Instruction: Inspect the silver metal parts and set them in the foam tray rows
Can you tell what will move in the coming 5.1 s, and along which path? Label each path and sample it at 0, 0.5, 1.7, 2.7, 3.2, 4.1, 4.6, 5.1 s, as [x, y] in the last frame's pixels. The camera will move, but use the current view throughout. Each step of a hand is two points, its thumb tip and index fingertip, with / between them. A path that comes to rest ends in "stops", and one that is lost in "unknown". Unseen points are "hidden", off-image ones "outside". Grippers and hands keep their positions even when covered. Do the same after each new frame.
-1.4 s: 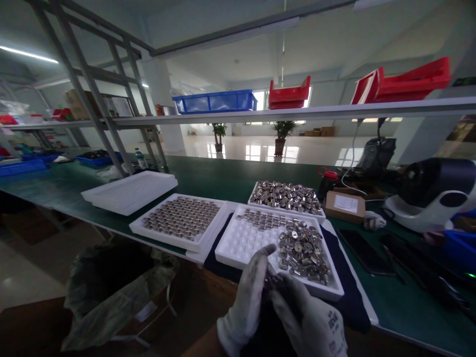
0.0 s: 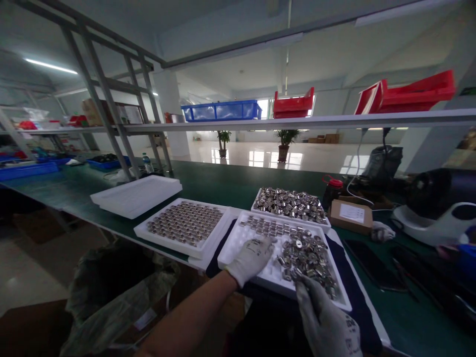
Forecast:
silver metal part: hidden [289, 278] [272, 296] [279, 304] [274, 291] hidden hidden hidden
silver metal part: hidden hidden hidden hidden hidden hidden [267, 276] [272, 301]
left hand: [278, 245]/[277, 239] [263, 214]/[260, 213] [260, 257]/[280, 271] [262, 264]/[288, 295] [263, 262]/[285, 279] [263, 217]/[260, 217] [265, 251]/[287, 267] [259, 261]/[279, 298]
right hand: [300, 285]/[297, 275] [295, 288]/[289, 279] [283, 318]/[277, 304] [294, 310]/[283, 306] [281, 301]/[280, 280] [299, 270]/[300, 261] [292, 294]/[282, 287] [281, 323]/[274, 311]

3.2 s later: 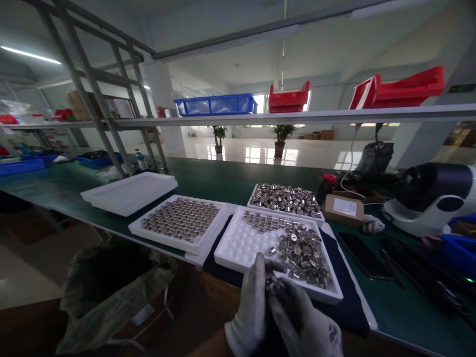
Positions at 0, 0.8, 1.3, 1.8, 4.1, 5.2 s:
silver metal part: hidden hidden [263, 269] [268, 293] hidden hidden
left hand: [259, 256]/[281, 272] [260, 213]/[256, 212] [261, 245]/[283, 260] [255, 255]/[275, 290] [261, 226]/[258, 220] unknown
right hand: [277, 293]/[276, 273] [294, 263]/[295, 254] [287, 286]/[278, 279] [277, 313]/[270, 303] [299, 258]/[301, 249] [281, 298]/[278, 288]

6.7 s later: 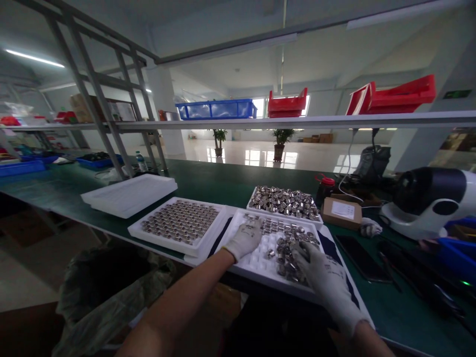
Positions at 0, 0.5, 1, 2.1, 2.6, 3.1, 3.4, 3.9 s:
left hand: [265, 234]/[268, 225] [268, 230]/[268, 224] [254, 252]/[276, 268] [255, 263]/[267, 258] [250, 256]/[273, 278] [251, 257]/[274, 276] [260, 230]/[259, 220] [277, 233]/[275, 224]
right hand: [294, 250]/[296, 244] [296, 259]/[293, 254] [282, 295]/[272, 288] [268, 306]/[265, 289] [277, 299]/[267, 288] [269, 307]/[264, 289] [300, 233]/[304, 232] [309, 239]/[309, 234]

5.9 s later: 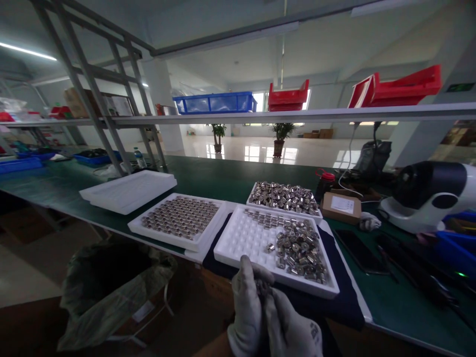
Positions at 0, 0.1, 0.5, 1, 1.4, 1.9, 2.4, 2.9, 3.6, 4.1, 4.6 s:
silver metal part: [262, 289] [260, 289] [268, 261] hidden hidden hidden hidden hidden hidden hidden hidden
left hand: [245, 256]/[266, 281] [245, 255]/[266, 279] [269, 235]/[274, 230] [271, 228]/[271, 220] [269, 224]/[270, 218] [272, 229]/[276, 226] [266, 219]/[269, 212] [251, 256]/[272, 275] [265, 267]/[271, 254] [254, 257]/[277, 280] [251, 256]/[273, 285]
right hand: [269, 299]/[261, 292] [268, 306]/[258, 296] [283, 254]/[282, 244] [305, 228]/[307, 224] [297, 244]/[296, 238] [299, 251]/[296, 244] [299, 269]/[290, 264] [276, 299]/[265, 295] [276, 303]/[272, 279] [282, 294]/[272, 284] unknown

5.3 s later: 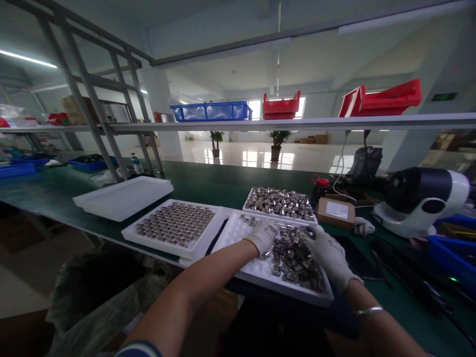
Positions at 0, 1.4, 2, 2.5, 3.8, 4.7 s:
silver metal part: hidden [263, 289] [260, 301] hidden hidden hidden
left hand: [286, 234]/[284, 231] [256, 265]/[272, 261] [242, 265]/[265, 294] [276, 248]/[288, 248] [263, 248]/[286, 273] [263, 265]/[285, 264]
right hand: [302, 233]/[305, 230] [270, 303]/[264, 280] [269, 310]/[259, 302] [281, 278]/[279, 261] [282, 288]/[274, 281] [274, 303]/[266, 282]

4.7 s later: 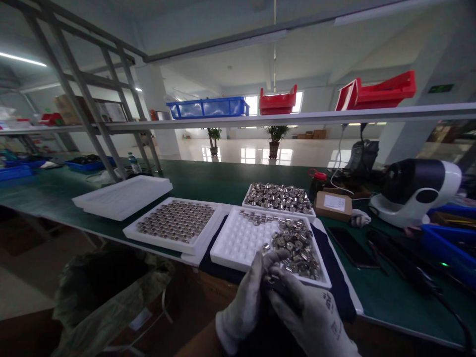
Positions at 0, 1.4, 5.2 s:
left hand: [262, 255]/[283, 255] [293, 225]/[294, 219] [257, 221]/[280, 243]
right hand: [273, 290]/[266, 272] [317, 248]/[316, 243] unknown

